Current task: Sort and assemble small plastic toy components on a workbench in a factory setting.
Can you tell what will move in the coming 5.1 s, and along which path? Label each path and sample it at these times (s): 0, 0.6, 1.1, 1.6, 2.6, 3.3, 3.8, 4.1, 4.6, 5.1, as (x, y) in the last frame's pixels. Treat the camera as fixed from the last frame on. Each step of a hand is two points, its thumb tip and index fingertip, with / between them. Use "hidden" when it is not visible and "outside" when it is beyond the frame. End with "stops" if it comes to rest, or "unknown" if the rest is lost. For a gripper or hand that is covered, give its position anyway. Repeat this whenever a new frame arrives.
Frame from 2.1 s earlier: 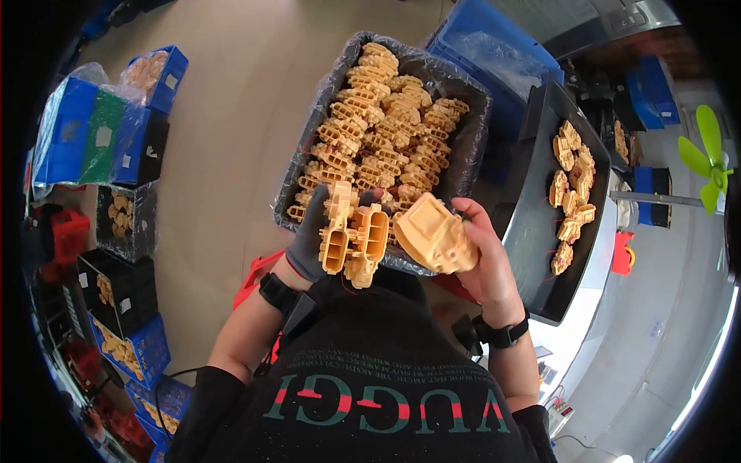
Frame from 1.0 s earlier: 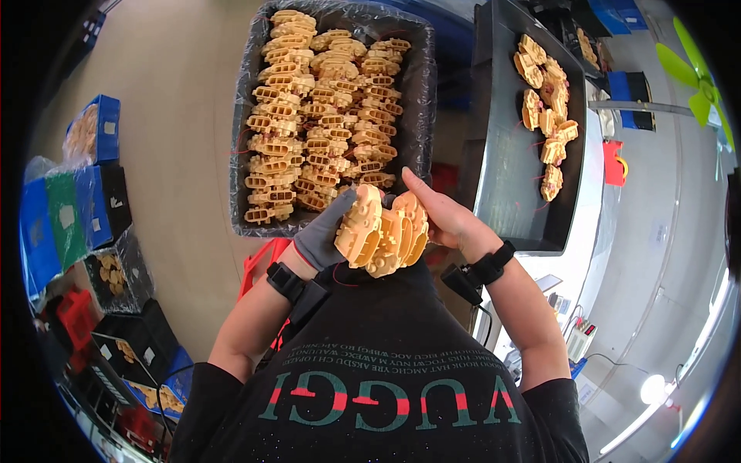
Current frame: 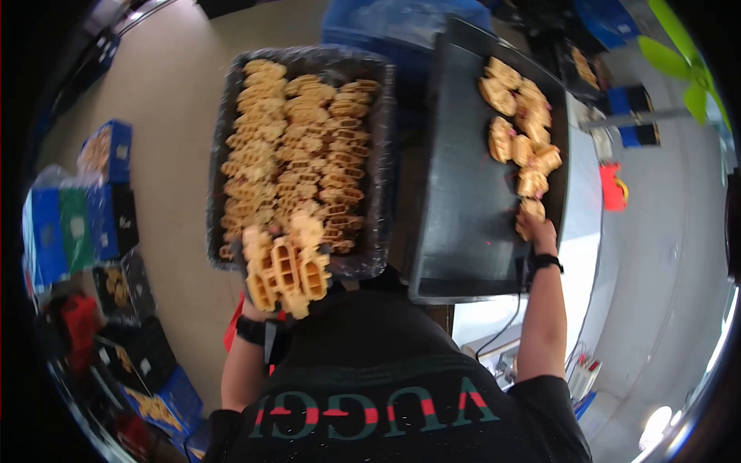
bunch of tan plastic toy parts: (274, 270) (253, 245) (248, 258) (282, 255) (287, 236) (288, 235) (281, 243) (281, 244) (281, 245) (280, 222)
tan plastic toy part: (310, 256) (295, 217) (286, 229) (311, 235) (294, 214) (290, 210) (279, 216) (278, 215) (275, 217) hidden
tan plastic toy part: (530, 216) (422, 213) (301, 227) (321, 239) (292, 197) (293, 194) (282, 202) stops
left hand: (241, 241)/(272, 229) (223, 218)/(254, 200) (223, 232)/(250, 214) (250, 238)/(290, 220) (286, 241)/(295, 227) (300, 246)/(303, 240) (284, 245)/(294, 249) (286, 246)/(294, 257) (284, 250)/(286, 261) (300, 249)/(300, 233)
right hand: (528, 218)/(534, 222) (439, 218)/(453, 191) (311, 229)/(321, 192) (315, 240)/(325, 211) (298, 213)/(289, 188) (291, 214)/(290, 181) (289, 230)/(280, 188) (282, 227)/(276, 187) (280, 230)/(275, 192) (280, 206)/(279, 191)

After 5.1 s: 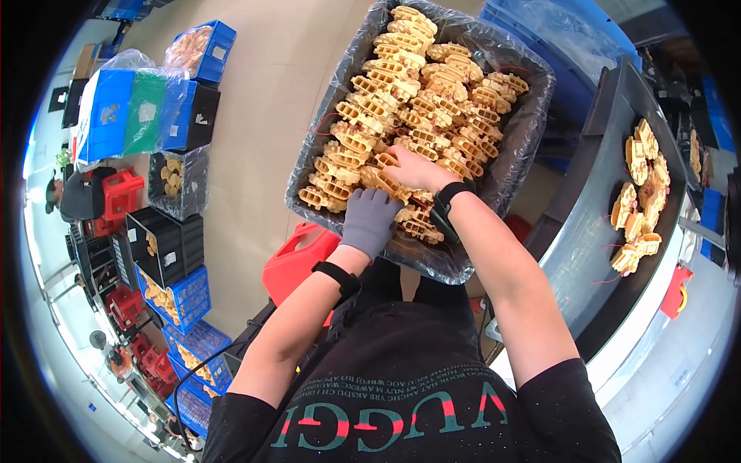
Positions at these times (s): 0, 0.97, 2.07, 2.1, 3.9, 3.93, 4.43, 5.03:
bunch of tan plastic toy parts: (382, 188) (393, 197) (387, 203) (386, 203) (381, 206) (381, 206) (381, 206) hidden
tan plastic toy part: (624, 205) (624, 205) (624, 205) (624, 205) (626, 217) (627, 212) (597, 258) (575, 270)
tan plastic toy part: (633, 226) (633, 226) (633, 226) (633, 226) hidden hidden (589, 273) (554, 311)
left hand: (390, 222)/(397, 206) (393, 215)/(381, 170) (393, 218)/(383, 190) (392, 219)/(383, 191) (419, 233)/(417, 210) (433, 243)/(434, 219) (535, 295)/(553, 261) (589, 261)/(593, 251)
right hand: (386, 169)/(389, 151) (389, 167)/(390, 152) (378, 168)/(379, 155) (378, 167)/(381, 154) (619, 186)/(633, 176) (618, 198)/(635, 186) (584, 258)/(610, 240) (601, 293)/(603, 270)

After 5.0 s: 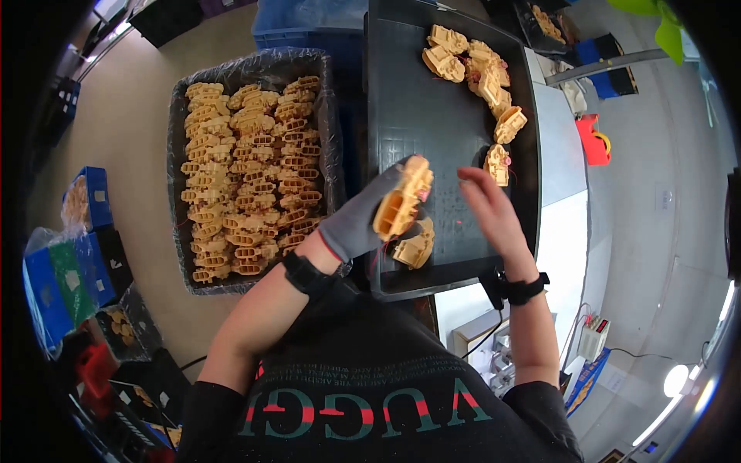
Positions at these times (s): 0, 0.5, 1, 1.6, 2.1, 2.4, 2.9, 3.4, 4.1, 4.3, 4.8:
tan plastic toy part: (403, 198) (301, 214) (287, 234) (265, 260) (330, 229) (345, 215) (320, 216) (286, 222) (280, 269) (295, 276) (291, 258)
tan plastic toy part: (415, 244) (427, 251) (313, 208) (300, 252) (365, 238) (374, 221) (349, 221) (319, 223) (311, 279) (326, 287) (313, 285)
tan plastic toy part: (497, 166) (497, 166) (497, 166) (497, 166) (497, 166) (497, 166) (489, 165) (428, 171) (340, 248) (346, 261) (341, 256)
left hand: (403, 182)/(423, 169) (287, 188)/(325, 165) (308, 212)/(298, 168) (278, 222)/(307, 191) (336, 200)/(358, 181) (350, 200)/(351, 171) (312, 188)/(348, 173) (291, 204)/(315, 175) (279, 254)/(297, 224) (291, 251)/(316, 234) (299, 230)/(341, 213)
right hand: (461, 197)/(455, 176) (431, 256)/(435, 235) (335, 210)/(358, 179) (334, 217)/(332, 186) (387, 217)/(375, 196) (387, 200)/(387, 189) (481, 152)/(499, 141) (434, 179)/(439, 150) (346, 268)/(349, 223) (351, 280)/(351, 239) (351, 278)/(354, 230)

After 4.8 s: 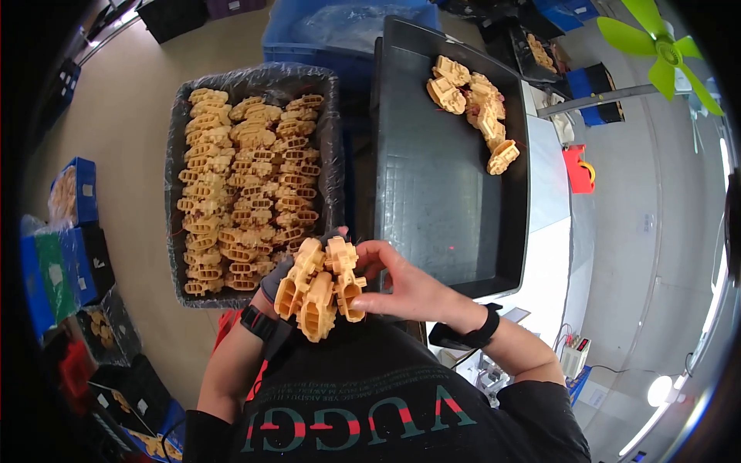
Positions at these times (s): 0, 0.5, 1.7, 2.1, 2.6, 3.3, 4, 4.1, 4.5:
tan plastic toy part: (296, 278) (295, 295) (202, 294) (227, 316) (234, 314) (223, 323) (223, 340) (226, 336) (237, 334)
tan plastic toy part: (317, 304) (320, 314) (226, 313) (247, 339) (251, 336) (241, 346) (237, 354) (241, 355) (249, 345)
tan plastic toy part: (345, 277) (346, 281) (239, 271) (264, 302) (267, 301) (252, 307) (261, 306) (263, 306) (266, 299)
tan plastic toy part: (502, 156) (499, 163) (288, 266) (286, 323) (293, 326) (276, 332) (289, 326) (290, 326) (294, 324)
left hand: (305, 250)/(342, 234) (284, 271)/(310, 268) (200, 277)/(213, 263) (225, 294)/(248, 281) (223, 291)/(256, 288) (212, 300)/(244, 286) (220, 323)/(238, 293) (234, 344)/(238, 293) (240, 363)/(247, 310)
right hand: (359, 299)/(359, 253) (512, 163)/(508, 142) (301, 279)/(302, 238) (279, 298)/(269, 288) (283, 281)/(265, 296) (245, 317)/(259, 292) (254, 317)/(267, 286) (256, 316)/(268, 285) (265, 307)/(268, 275)

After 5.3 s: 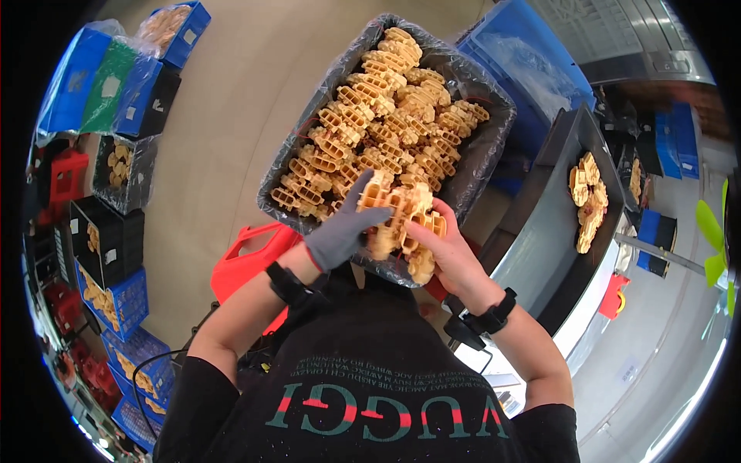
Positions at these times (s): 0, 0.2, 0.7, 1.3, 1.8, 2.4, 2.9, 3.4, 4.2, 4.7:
tan plastic toy part: (373, 198) (389, 180) (366, 168) hidden hidden hidden hidden hidden hidden hidden
tan plastic toy part: (389, 226) (409, 203) (383, 166) hidden hidden hidden hidden hidden hidden hidden
tan plastic toy part: (415, 212) (427, 185) (393, 150) (382, 142) hidden hidden hidden hidden hidden hidden
tan plastic toy part: (426, 245) (444, 213) (416, 154) (395, 132) (397, 133) (386, 132) (406, 129) hidden hidden hidden
tan plastic toy part: (578, 185) (578, 185) (578, 185) (578, 185) (578, 185) (578, 185) (578, 185) (583, 184) (538, 238) (490, 240)
tan plastic toy part: hidden hidden hidden hidden hidden hidden hidden (592, 198) (557, 250) (544, 258)
left hand: (385, 210)/(374, 173) (409, 189)/(379, 161) (384, 165)/(356, 170) (409, 184)/(386, 156) (398, 173)/(392, 136) (389, 173)/(383, 137) (402, 172)/(399, 134) (439, 183)/(445, 147) (549, 237)/(542, 211) (495, 213)/(505, 217)
right hand: (415, 224)/(426, 202) (428, 191)/(432, 174) (386, 140)/(387, 137) (383, 121)/(390, 126) (391, 118)/(389, 124) (382, 118)/(389, 123) (419, 106)/(417, 117) (570, 182)/(585, 175) (553, 248)/(566, 232) (536, 266)/(552, 254)

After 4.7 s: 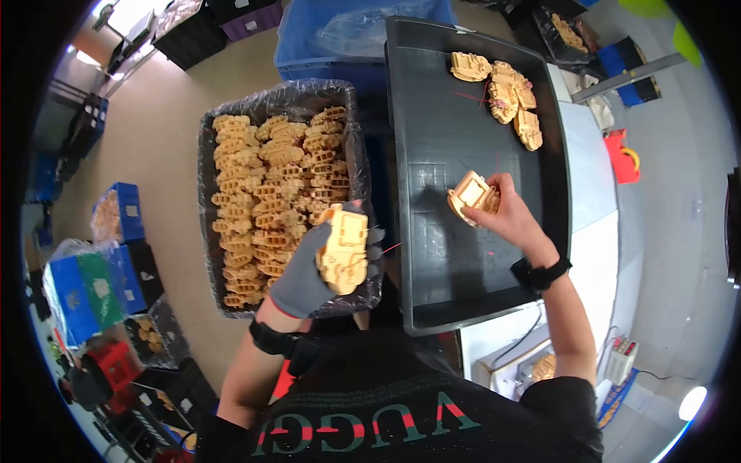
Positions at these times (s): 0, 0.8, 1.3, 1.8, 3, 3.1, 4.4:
tan plastic toy part: (343, 248) (222, 318) (254, 333) (304, 285) (386, 225) (389, 227) (306, 225)
tan plastic toy part: (474, 198) (241, 328) (260, 329) (340, 275) (442, 217) (444, 214) (346, 227)
tan plastic toy part: (502, 101) (502, 101) (502, 101) (502, 101) (502, 101) (502, 101) (473, 134)
left hand: (326, 222)/(362, 207) (219, 280)/(251, 267) (259, 316)/(294, 296) (328, 292)/(330, 241) (408, 225)/(408, 184) (414, 227)/(409, 182) (299, 232)/(337, 203)
right hand: (466, 215)/(485, 185) (258, 339)/(214, 296) (286, 343)/(239, 311) (305, 248)/(325, 248) (451, 178)/(425, 180) (451, 177)/(426, 179) (468, 141)/(480, 129)

